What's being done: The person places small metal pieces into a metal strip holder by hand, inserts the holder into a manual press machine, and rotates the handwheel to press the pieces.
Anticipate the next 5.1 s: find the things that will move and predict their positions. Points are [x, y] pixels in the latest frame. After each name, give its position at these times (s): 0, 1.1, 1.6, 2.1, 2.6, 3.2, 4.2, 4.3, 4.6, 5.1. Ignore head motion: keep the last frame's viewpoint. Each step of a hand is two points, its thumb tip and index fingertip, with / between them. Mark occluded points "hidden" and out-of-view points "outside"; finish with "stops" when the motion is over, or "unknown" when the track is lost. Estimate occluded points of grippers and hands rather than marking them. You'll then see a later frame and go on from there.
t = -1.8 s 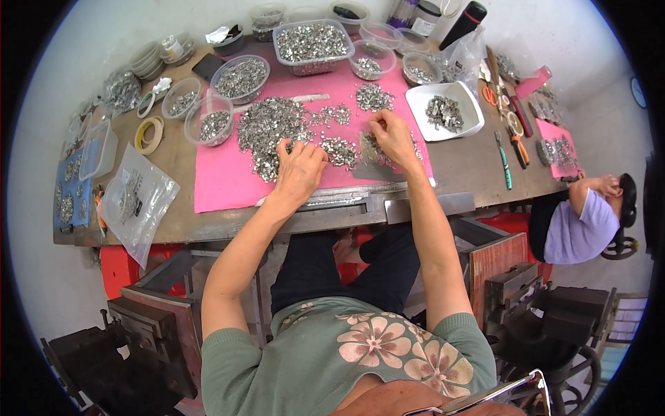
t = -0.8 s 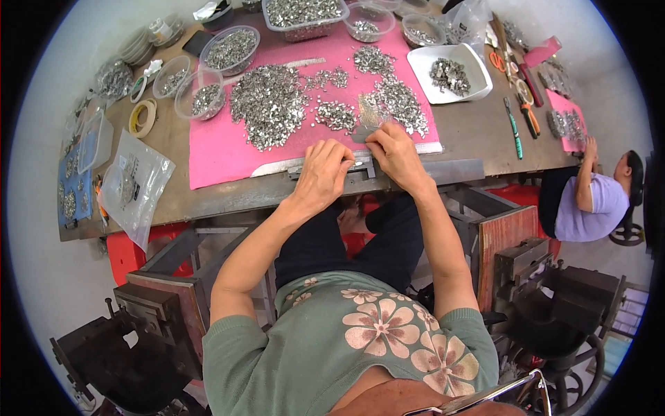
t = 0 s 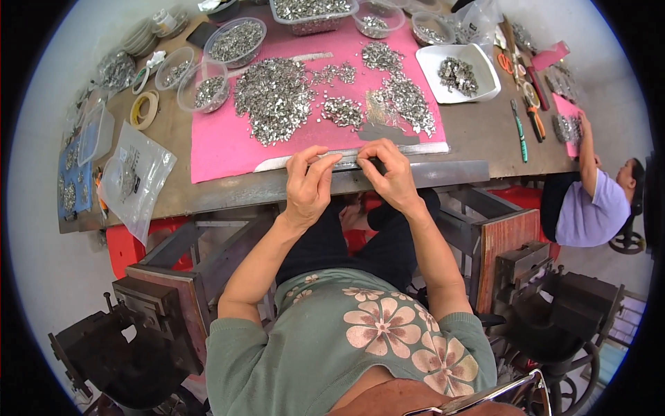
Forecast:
left hand: [332, 167]/[336, 156] [341, 174]/[345, 161] [338, 169]/[342, 154] [338, 169]/[340, 153] [346, 151]/[350, 137] [366, 121]/[367, 114] [329, 139]/[343, 130] [329, 140]/[343, 130] [331, 139]/[344, 131] [330, 129]/[335, 124]
right hand: [362, 161]/[365, 157] [367, 73]/[368, 70] [361, 158]/[364, 154] [356, 162]/[357, 156] [375, 160]/[373, 142] [391, 132]/[387, 125] [366, 158]/[368, 155] [366, 158]/[367, 156] [366, 162]/[365, 159] [379, 124]/[376, 119]

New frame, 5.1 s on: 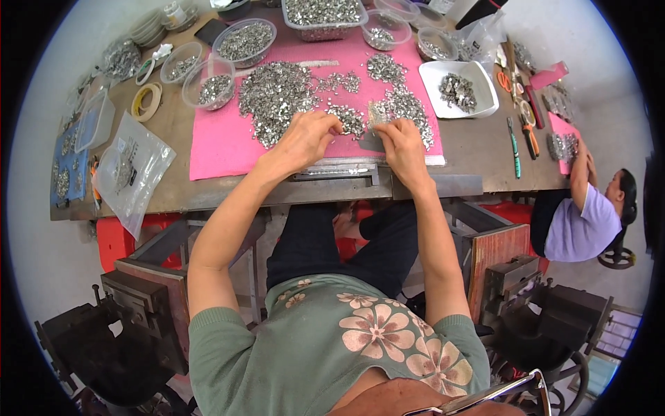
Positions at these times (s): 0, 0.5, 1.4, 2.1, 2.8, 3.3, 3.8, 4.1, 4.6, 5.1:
left hand: [330, 137]/[335, 133] [332, 143]/[328, 141] [336, 164]/[335, 160] [349, 169]/[347, 165] [349, 173]/[350, 167] [348, 176]/[349, 165] [306, 143]/[301, 119] [300, 123]/[299, 105] [304, 120]/[304, 116] [310, 125]/[308, 121]
right hand: [378, 135]/[376, 130] [380, 134]/[378, 130] [361, 169]/[363, 166] [365, 171]/[365, 161] [370, 167]/[368, 161] [369, 177]/[371, 169] [370, 158]/[369, 150] [323, 117]/[321, 109] [320, 114]/[320, 110] [333, 145]/[336, 142]

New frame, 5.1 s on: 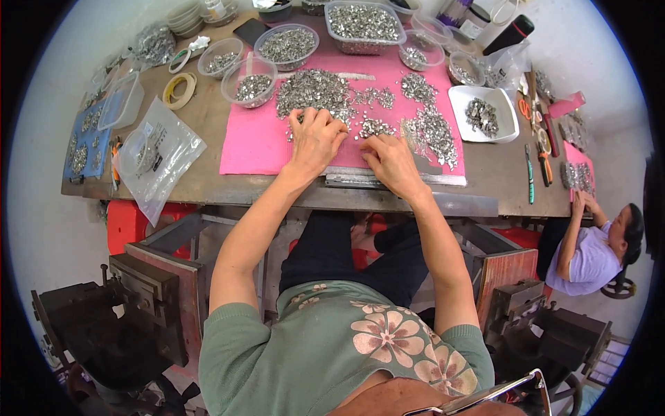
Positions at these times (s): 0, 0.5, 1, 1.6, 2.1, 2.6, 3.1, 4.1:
left hand: [344, 135]/[343, 130] [342, 135]/[341, 131] [333, 145]/[333, 143] [330, 157]/[331, 152] [331, 161]/[333, 158] [342, 180]/[341, 175] [346, 188]/[345, 177] [319, 95]/[317, 87]
right hand: [364, 156]/[367, 154] [366, 159]/[369, 156] [356, 180]/[358, 176] [355, 154]/[359, 154] [358, 139]/[363, 136] [359, 156]/[363, 153] [361, 179]/[364, 176] [336, 94]/[339, 88]

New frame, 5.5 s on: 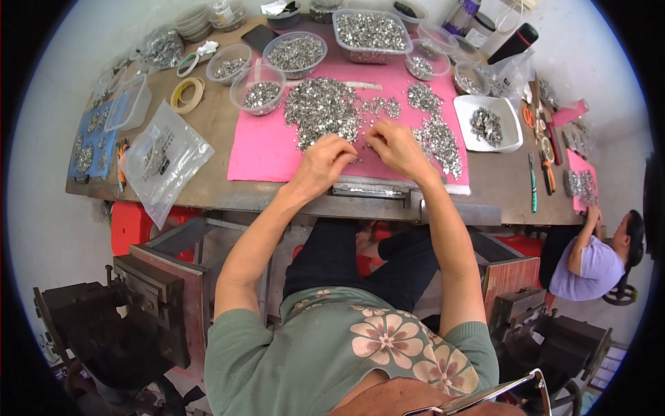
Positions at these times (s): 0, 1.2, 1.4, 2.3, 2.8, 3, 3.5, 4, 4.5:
left hand: [352, 158]/[353, 153] [357, 188]/[356, 183] [358, 189]/[357, 184] [353, 159]/[354, 154] [353, 170]/[352, 166] [365, 187]/[365, 182] [368, 194]/[368, 188] [351, 173]/[352, 165] [352, 159]/[350, 155]
right hand: [370, 137]/[370, 137] [381, 170]/[383, 166] [381, 184]/[383, 179] [365, 163]/[365, 159] [375, 165]/[378, 162] [376, 168]/[378, 166] [389, 173]/[391, 169] [382, 190]/[384, 186] [379, 191]/[381, 187]

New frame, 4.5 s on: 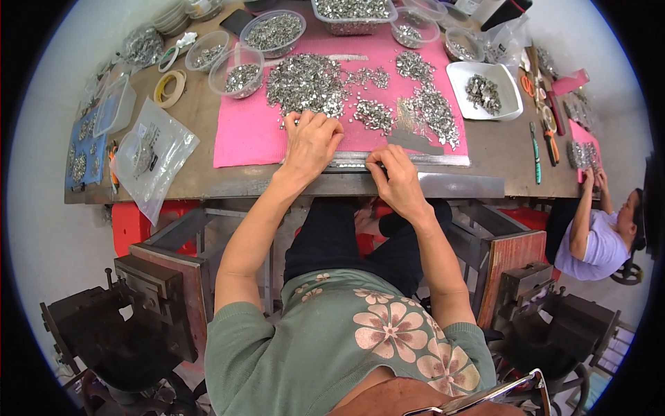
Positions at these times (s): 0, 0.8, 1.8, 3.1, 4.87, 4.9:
hinged metal strip holder: [354, 166] [354, 166] [354, 166] [383, 167] [538, 304] [539, 305]
left hand: [341, 134]/[338, 130] [328, 127]/[329, 120] [322, 148]/[321, 145] [369, 164]/[369, 162] [532, 277]/[538, 273] [532, 277]/[539, 273]
right hand: [371, 166]/[373, 161] [371, 147]/[366, 141] [378, 164]/[379, 160] [406, 152]/[403, 146] [504, 293]/[512, 305] [507, 298]/[515, 307]

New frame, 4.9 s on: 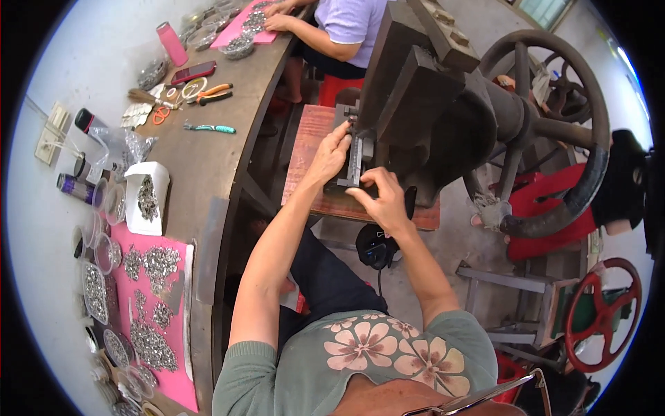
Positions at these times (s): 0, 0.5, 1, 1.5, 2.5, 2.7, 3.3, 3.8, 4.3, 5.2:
hinged metal strip holder: [354, 160] [350, 161] [362, 151] [361, 151] [361, 150] [352, 149] [335, 171] [216, 280] [199, 319] [194, 335]
dark iron press handwheel: [533, 127] [531, 122] [528, 122] [527, 122] [536, 133] [527, 123] [523, 135] stops
left hand: [343, 138]/[344, 122] [362, 197]/[342, 145] [373, 184]/[357, 134] [373, 180]/[356, 133] [346, 149]/[356, 117] [347, 139]/[351, 105] [319, 177]/[314, 164] [217, 294]/[205, 289] [205, 332]/[193, 330] [203, 384]/[193, 378]
right hand: [350, 193]/[365, 180] [524, 199]/[528, 205] [588, 103]/[588, 112] [577, 145]/[581, 145] [593, 91]/[603, 77] [586, 86]/[593, 71] [372, 183]/[379, 159] [235, 266]/[214, 256] [206, 299]/[190, 301] [207, 312]/[188, 301]

